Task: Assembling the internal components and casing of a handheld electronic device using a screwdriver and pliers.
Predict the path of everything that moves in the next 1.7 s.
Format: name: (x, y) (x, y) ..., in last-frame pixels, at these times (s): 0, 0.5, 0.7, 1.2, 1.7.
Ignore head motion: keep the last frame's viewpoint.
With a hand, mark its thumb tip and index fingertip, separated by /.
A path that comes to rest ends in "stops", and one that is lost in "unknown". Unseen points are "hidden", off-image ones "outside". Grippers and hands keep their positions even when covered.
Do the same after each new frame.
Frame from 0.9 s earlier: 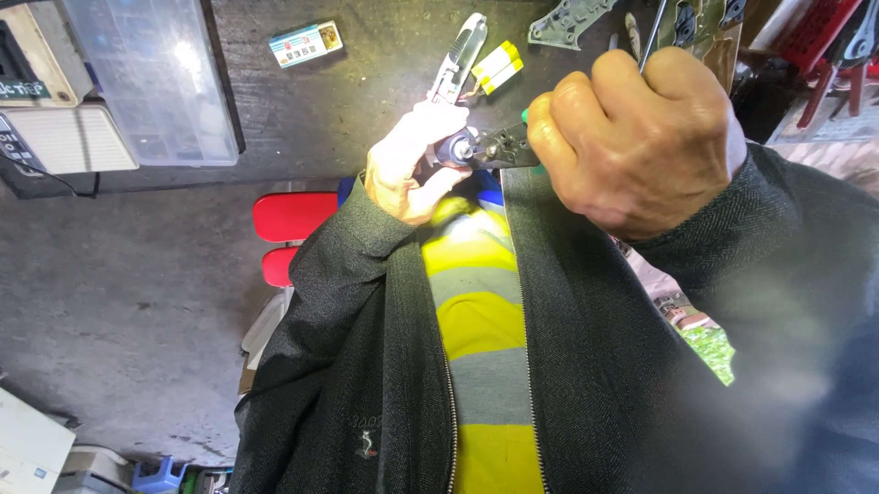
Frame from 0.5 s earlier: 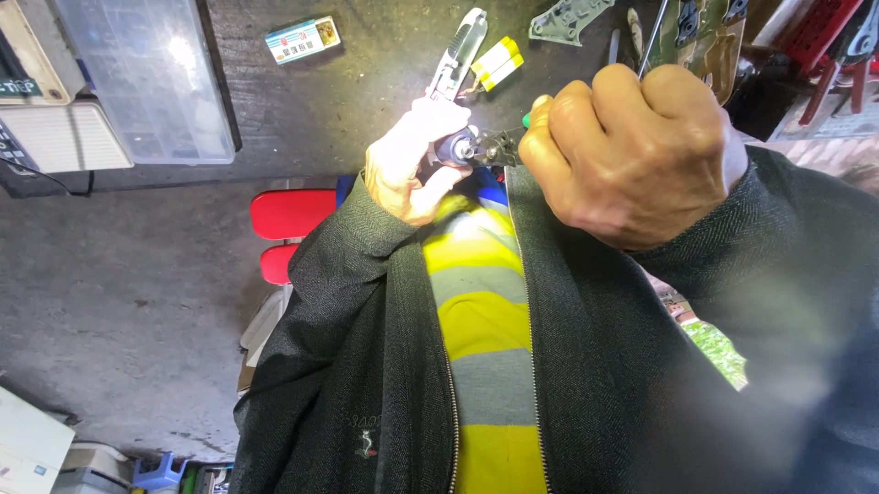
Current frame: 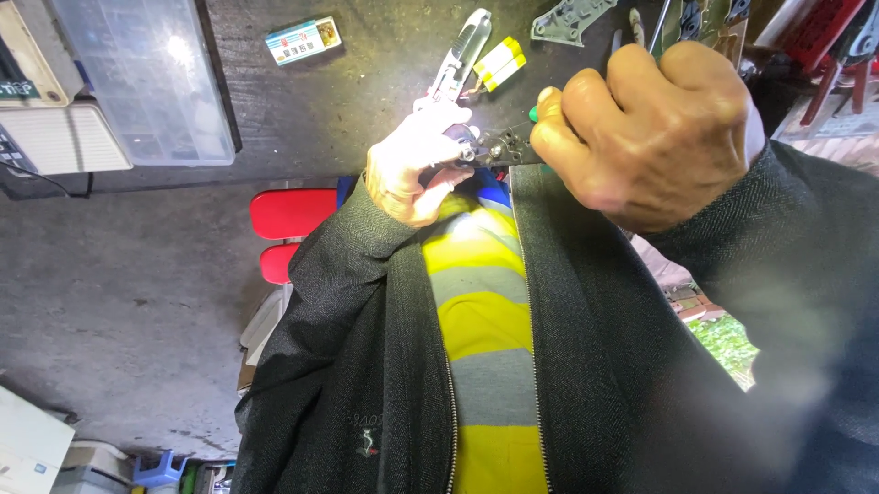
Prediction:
green-handled pliers: (516, 144) (510, 144) (507, 145) (532, 143) (534, 135)
left hand: (465, 163)/(467, 142) (464, 153)/(464, 142) (464, 154)/(461, 150) (461, 157)/(453, 157) (458, 159)/(443, 157)
right hand: (548, 66)/(594, 141) (544, 80)/(575, 166) (535, 79)/(569, 149) (552, 103)/(555, 87) (560, 106)/(558, 88)

